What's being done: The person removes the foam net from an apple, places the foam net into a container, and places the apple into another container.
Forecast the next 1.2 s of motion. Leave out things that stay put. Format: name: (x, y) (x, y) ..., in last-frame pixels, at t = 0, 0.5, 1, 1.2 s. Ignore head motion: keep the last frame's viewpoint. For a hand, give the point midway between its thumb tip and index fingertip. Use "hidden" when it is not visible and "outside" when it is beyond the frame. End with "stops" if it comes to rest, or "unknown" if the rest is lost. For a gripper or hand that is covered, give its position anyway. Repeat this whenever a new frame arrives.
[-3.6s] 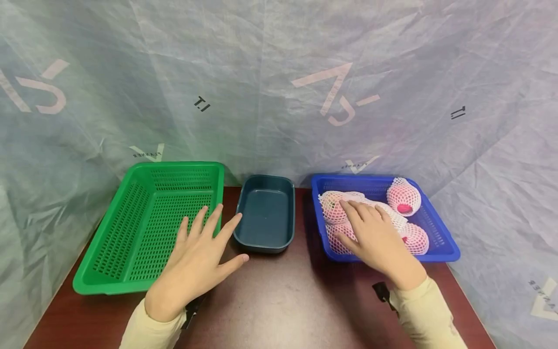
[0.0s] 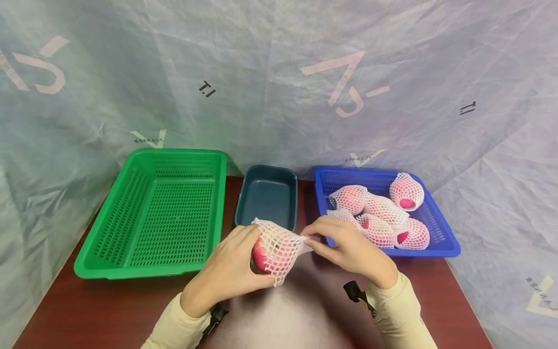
red apple with yellow top: (271, 252) (252, 246) (247, 250) (243, 254)
white foam net: (278, 249) (298, 236) (280, 187) (271, 171)
left hand: (272, 254) (256, 249) (250, 252) (245, 255)
right hand: (305, 241) (326, 232) (304, 181) (290, 168)

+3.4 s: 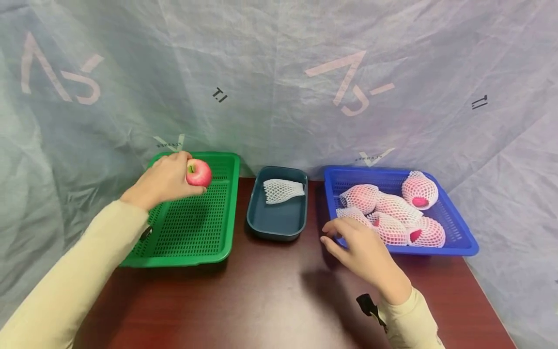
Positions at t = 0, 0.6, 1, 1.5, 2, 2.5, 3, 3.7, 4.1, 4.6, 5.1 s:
red apple with yellow top: (198, 174) (185, 186) (188, 186) (183, 183) stops
streaky dark red apple: (420, 192) (420, 192) (420, 192) (420, 192) (420, 192) (418, 191) (417, 188) (364, 221) (336, 244) (297, 261) (281, 263)
white foam net: (420, 189) (420, 189) (420, 189) (420, 189) (420, 189) (415, 188) (414, 185) (361, 219) (332, 242) (295, 260) (281, 262)
left hand: (197, 178) (184, 186) (190, 180) (225, 232) (226, 238) (222, 241) (218, 244) (224, 246) (239, 246) (275, 253) (272, 267)
right hand: (325, 237) (342, 246) (340, 246) (331, 247) (363, 220) (419, 181) (418, 186) (366, 217) (335, 245) (300, 259) (287, 260)

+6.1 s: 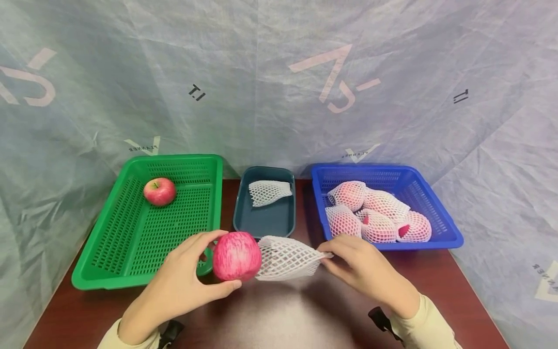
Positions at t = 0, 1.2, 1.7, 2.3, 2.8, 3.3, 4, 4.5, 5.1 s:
streaky dark red apple: (236, 257) (215, 268) (224, 261) (169, 208) (159, 217) (145, 222) stops
white foam net: (288, 258) (270, 211) stops
left hand: (236, 259) (217, 265) (222, 258) (170, 204) (154, 215) (198, 242) (211, 261) (214, 264) (215, 263)
right hand: (320, 257) (296, 201) (319, 254) (320, 263) (325, 267) (333, 265) (396, 216) (384, 198) (385, 196)

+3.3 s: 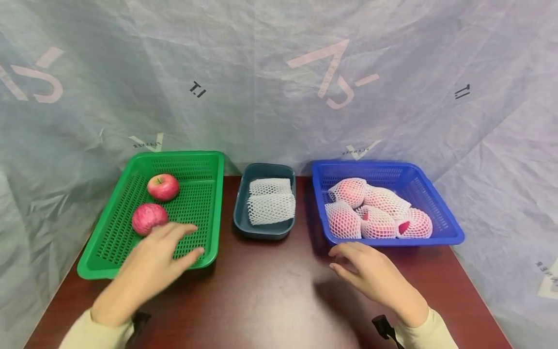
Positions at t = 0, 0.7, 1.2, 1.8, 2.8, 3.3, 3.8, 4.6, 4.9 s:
red and yellow apple: (386, 202) (386, 202) (385, 200) (384, 196) (388, 189) (362, 233) (304, 252) (255, 260) (233, 253)
white foam net: (387, 202) (387, 202) (382, 199) (381, 196) (385, 188) (359, 233) (301, 251) (262, 261) (275, 250)
left hand: (198, 238) (211, 257) (214, 259) (215, 259) (216, 258) (227, 260) (264, 253) (251, 262) (237, 254)
right hand: (332, 261) (395, 213) (385, 195) (385, 193) (389, 189) (363, 231) (303, 252) (280, 255) (297, 248)

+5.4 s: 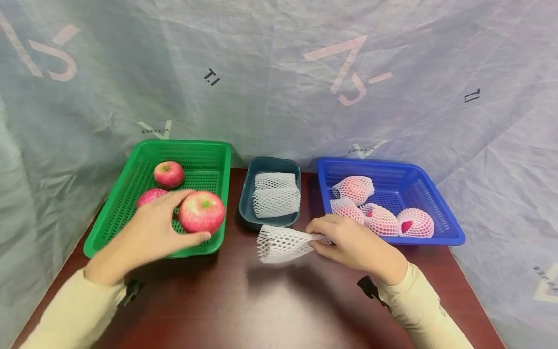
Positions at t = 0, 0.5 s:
red and yellow apple: (202, 213) (202, 170)
white foam net: (285, 244) (293, 252)
left hand: (205, 213) (201, 175)
right hand: (309, 242) (319, 251)

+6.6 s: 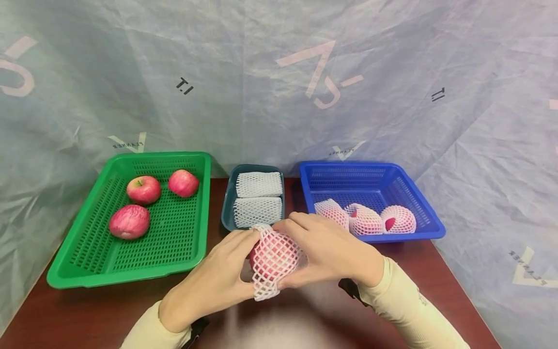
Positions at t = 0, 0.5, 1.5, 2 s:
pinkish red apple: (275, 258) (256, 258) (193, 239) (180, 231)
white foam net: (275, 260) (260, 260) (245, 212) (244, 212)
left hand: (268, 264) (252, 261) (196, 240) (181, 234)
right hand: (277, 260) (283, 249) (264, 215) (262, 220)

